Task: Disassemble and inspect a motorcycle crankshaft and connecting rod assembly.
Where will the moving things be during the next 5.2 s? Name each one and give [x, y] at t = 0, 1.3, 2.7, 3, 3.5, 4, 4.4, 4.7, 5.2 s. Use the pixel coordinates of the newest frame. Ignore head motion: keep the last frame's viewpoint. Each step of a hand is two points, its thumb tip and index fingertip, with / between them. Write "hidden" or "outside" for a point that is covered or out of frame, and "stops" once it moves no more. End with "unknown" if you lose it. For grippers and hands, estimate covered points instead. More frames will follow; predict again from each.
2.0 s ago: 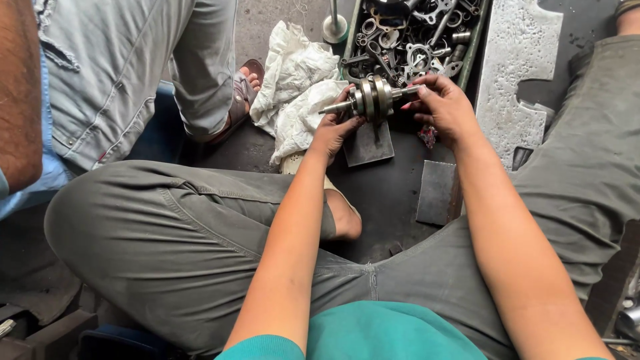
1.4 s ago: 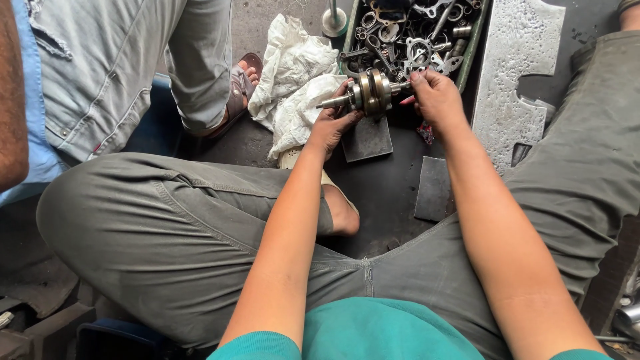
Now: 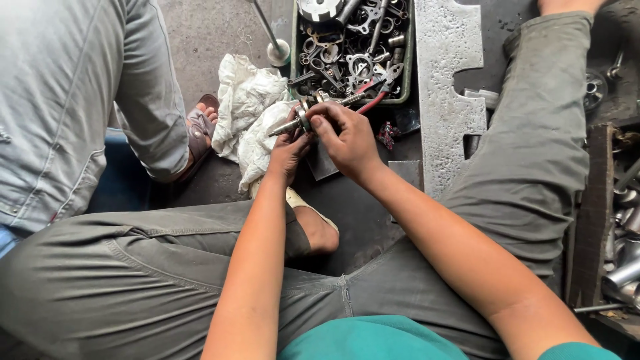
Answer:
steel crankshaft and connecting rod assembly: [309, 114] [301, 124] [310, 117] [314, 118] [313, 118] [312, 118] [314, 116] [318, 118] [320, 121]
left hand: [310, 135]/[295, 107] [271, 136]/[272, 130] [286, 155]/[270, 131] [264, 138]/[271, 129] [239, 143]/[266, 135] [245, 142]/[270, 139] [281, 135]/[287, 132] [279, 140]/[282, 133] [280, 139]/[281, 135]

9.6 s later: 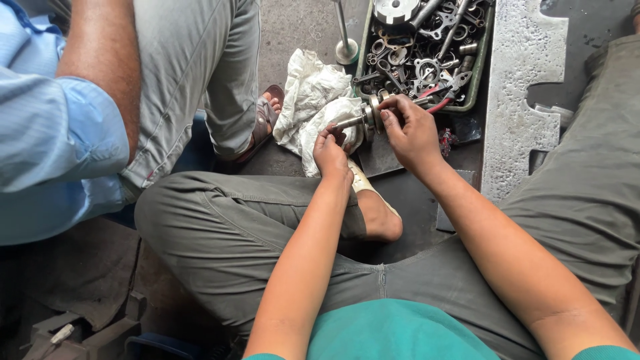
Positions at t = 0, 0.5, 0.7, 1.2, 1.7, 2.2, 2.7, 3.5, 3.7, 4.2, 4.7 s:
left hand: [331, 134]/[334, 124] [333, 133]/[335, 125] [343, 123]/[343, 115] [363, 120]/[363, 119] [363, 120]/[364, 121] [340, 124]/[347, 117] [316, 129]/[353, 120] [362, 118]/[362, 118] [357, 117]/[360, 118] [356, 118]/[363, 122] [360, 115]/[365, 125]

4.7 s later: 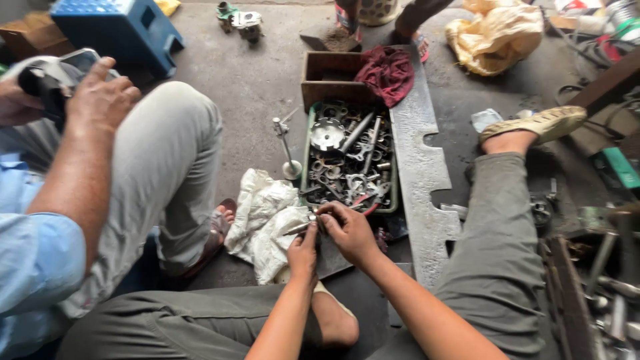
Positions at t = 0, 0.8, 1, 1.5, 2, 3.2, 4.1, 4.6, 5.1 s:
left hand: [309, 225]/[314, 234] [313, 221]/[318, 223] [314, 221]/[318, 225] [311, 218]/[316, 223] [314, 220]/[315, 225] [253, 227]/[274, 213] [244, 224]/[265, 211] [241, 223]/[263, 210] [239, 223]/[263, 209]
right hand: [322, 218]/[319, 215] [326, 219]/[322, 216] [326, 218]/[322, 215] [325, 216]/[320, 212] [326, 217]/[322, 212] [328, 220]/[324, 212] [334, 218]/[329, 214] stops

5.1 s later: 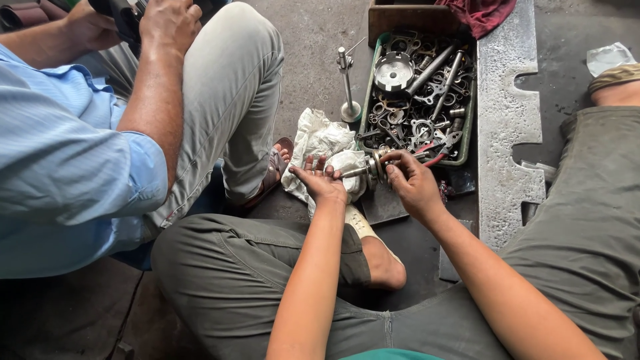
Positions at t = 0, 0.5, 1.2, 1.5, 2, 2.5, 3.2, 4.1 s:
left hand: [289, 168]/[312, 156] [288, 169]/[312, 157] [287, 166]/[312, 156] [287, 166]/[311, 154] [288, 167]/[312, 155] [300, 159]/[316, 147] stops

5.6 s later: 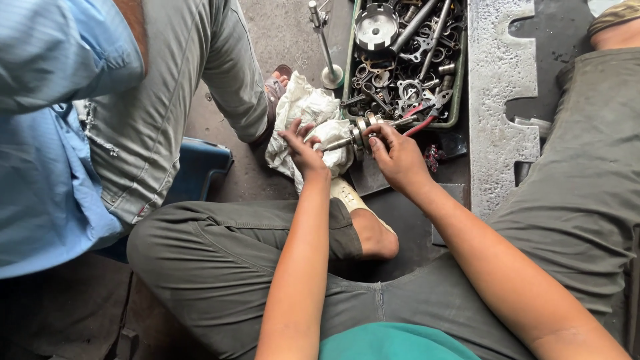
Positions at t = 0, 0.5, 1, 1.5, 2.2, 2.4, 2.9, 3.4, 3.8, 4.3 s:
left hand: [280, 133]/[301, 119] [322, 138]/[345, 124] [319, 142]/[338, 128] [319, 142]/[333, 126] [351, 139]/[343, 128] [350, 138]/[343, 128] [350, 139]/[345, 128] [348, 138]/[343, 130] stops
right hand: [371, 137]/[366, 132] [368, 134]/[363, 129] [371, 133]/[365, 129] [371, 132]/[365, 127] [402, 109]/[399, 119] [403, 106]/[399, 113] [408, 103]/[404, 115] [404, 107]/[399, 117] [409, 104]/[402, 109] [420, 108]/[417, 114]

